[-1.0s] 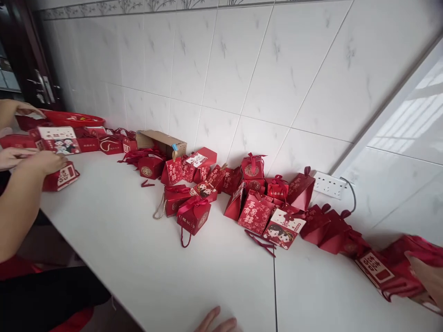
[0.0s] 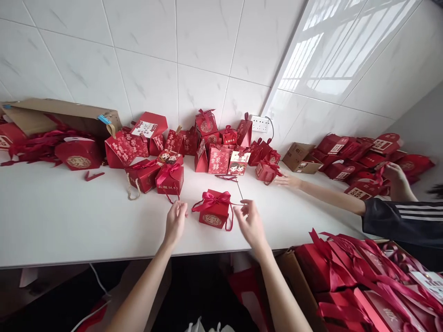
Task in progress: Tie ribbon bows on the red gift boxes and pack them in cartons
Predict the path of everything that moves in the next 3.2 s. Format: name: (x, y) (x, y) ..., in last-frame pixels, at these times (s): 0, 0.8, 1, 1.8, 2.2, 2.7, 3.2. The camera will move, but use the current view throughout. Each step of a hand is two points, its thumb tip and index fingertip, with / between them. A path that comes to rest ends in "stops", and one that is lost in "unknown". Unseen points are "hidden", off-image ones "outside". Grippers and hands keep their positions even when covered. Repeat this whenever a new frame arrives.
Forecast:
red gift box with gold emblem and ribbon bow: (214, 209) (216, 220) (218, 221) (220, 223) stops
left hand: (188, 203)/(187, 212) (205, 205)/(197, 216) (206, 207)/(197, 219) (208, 210)/(201, 222) (208, 211)/(201, 222) (209, 211)/(201, 222) (203, 212)/(200, 225)
right hand: (232, 207)/(235, 204) (231, 213)/(235, 223) (235, 214)/(237, 228) (237, 238)/(244, 241) (237, 218)/(240, 229) (241, 224)/(241, 220) (241, 234)/(242, 213)

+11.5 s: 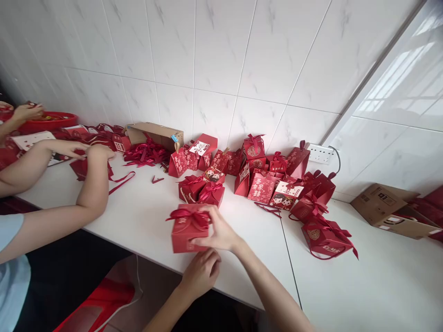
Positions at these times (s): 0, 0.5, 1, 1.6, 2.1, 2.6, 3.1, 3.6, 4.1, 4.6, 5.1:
red gift box with white double-happiness label: (190, 229) (167, 200) stops
red gift box with ribbon bow and cord handle: (212, 195) (210, 197) (239, 250) (250, 259) (250, 263) (248, 265) (249, 266) (248, 265) (250, 265) (249, 266) (251, 268)
left hand: (214, 263)/(219, 266) (212, 264)/(219, 268) (203, 250)/(203, 257) (236, 245)/(233, 235) (246, 242)/(233, 248) (236, 246)/(228, 259) (255, 257)/(252, 258) (255, 259)/(249, 260) (237, 237)/(236, 242) (238, 274)/(228, 287) (240, 246)/(237, 248)
right hand: (193, 241)/(199, 210) (206, 205)/(217, 182) (254, 269)/(246, 229) (260, 259)/(265, 274) (267, 250)/(273, 271) (266, 249)/(267, 267) (267, 273)/(274, 292) (269, 281)/(281, 302) (265, 329)/outside (279, 272)/(281, 290) (275, 293)/(283, 328)

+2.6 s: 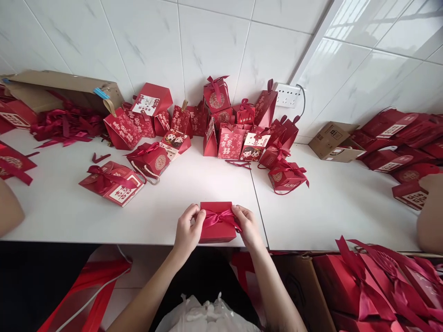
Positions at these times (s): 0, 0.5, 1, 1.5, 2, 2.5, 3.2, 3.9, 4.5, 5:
left hand: (203, 210)/(196, 224) (221, 215)/(219, 217) (222, 216)/(217, 218) (201, 203)/(202, 207) (204, 236)/(197, 249) (204, 210)/(202, 212) (209, 208)/(209, 211) (209, 213)/(202, 221) (209, 216)/(206, 221) (209, 213)/(208, 216)
right hand: (232, 205)/(235, 219) (234, 225)/(241, 237) (236, 231)/(246, 243) (231, 271)/(245, 287) (243, 222)/(246, 234) (239, 241)/(248, 261) (248, 213)/(248, 221) (232, 209)/(237, 219) (235, 213)/(239, 223) (236, 207)/(240, 219)

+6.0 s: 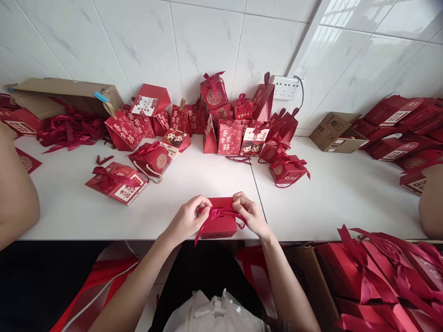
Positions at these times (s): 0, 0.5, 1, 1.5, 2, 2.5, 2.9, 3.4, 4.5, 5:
left hand: (208, 208)/(209, 210) (212, 213)/(213, 213) (208, 211)/(210, 211) (214, 211)/(217, 209) (221, 211)/(218, 214) (220, 210)/(218, 213) (220, 210)/(218, 212) (220, 209)/(219, 211) (204, 206)/(200, 219) (203, 204)/(197, 215)
right hand: (233, 201)/(238, 212) (227, 221)/(227, 209) (215, 229)/(214, 230) (232, 233)/(230, 226) (235, 223)/(241, 237) (230, 232)/(227, 250) (229, 236)/(226, 256) (195, 235)/(187, 260) (237, 206)/(240, 220) (241, 204)/(242, 219)

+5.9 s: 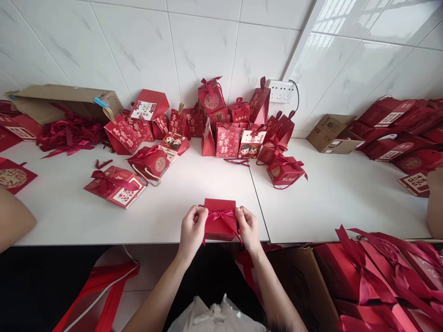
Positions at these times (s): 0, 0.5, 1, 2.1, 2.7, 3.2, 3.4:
red gift box with ribbon bow and cord handle: (220, 219) (220, 221) (219, 223) (221, 221) (253, 242) outside outside
left hand: (207, 207)/(200, 222) (207, 213)/(198, 225) (194, 235)/(189, 247) (207, 212)/(202, 220) (253, 273)/(259, 292) outside unknown
right hand: (237, 206)/(241, 222) (240, 206)/(241, 220) (226, 237)/(231, 200) (224, 243)/(233, 196) (245, 260)/(305, 225) outside outside

